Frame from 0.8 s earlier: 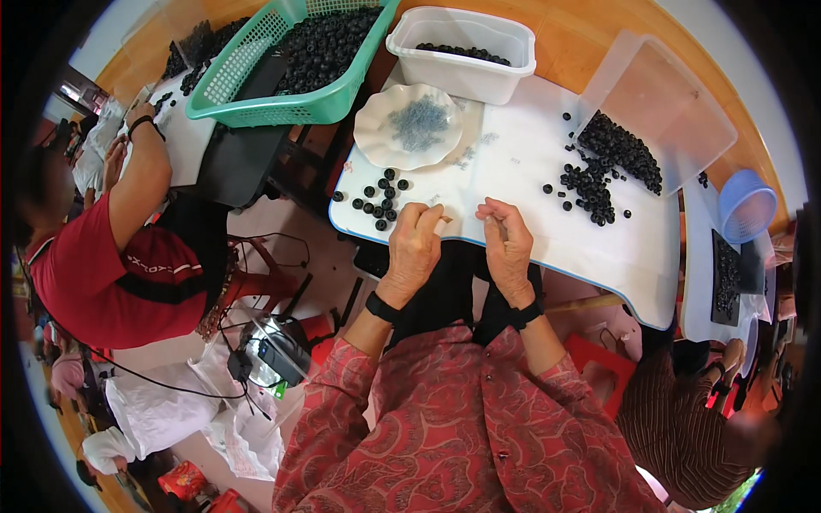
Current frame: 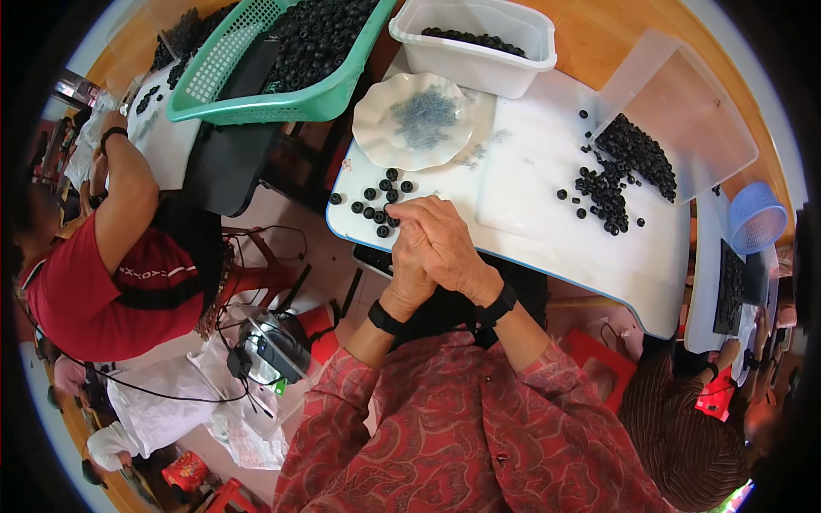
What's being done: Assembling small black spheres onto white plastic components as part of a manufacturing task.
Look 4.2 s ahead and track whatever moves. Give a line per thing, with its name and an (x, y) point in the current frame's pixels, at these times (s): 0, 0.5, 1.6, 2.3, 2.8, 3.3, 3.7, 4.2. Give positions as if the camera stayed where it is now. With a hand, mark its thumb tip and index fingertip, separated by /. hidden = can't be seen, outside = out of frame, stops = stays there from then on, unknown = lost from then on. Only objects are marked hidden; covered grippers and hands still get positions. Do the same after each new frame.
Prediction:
small black round plastic part: hidden hidden (476, 245) (482, 260) (499, 224) hidden hidden hidden
left hand: (440, 239)/(441, 219) (434, 229)/(442, 211) (462, 244)/(474, 229) (477, 265)/(488, 248) (492, 218)/(502, 211) (498, 31)/(506, 38) (420, 177)/(422, 170) (417, 191)/(420, 184)
right hand: (407, 226)/(395, 213) (440, 210)/(434, 184) (485, 254)/(487, 246) (492, 267)/(497, 265) (532, 236)/(538, 236) stops

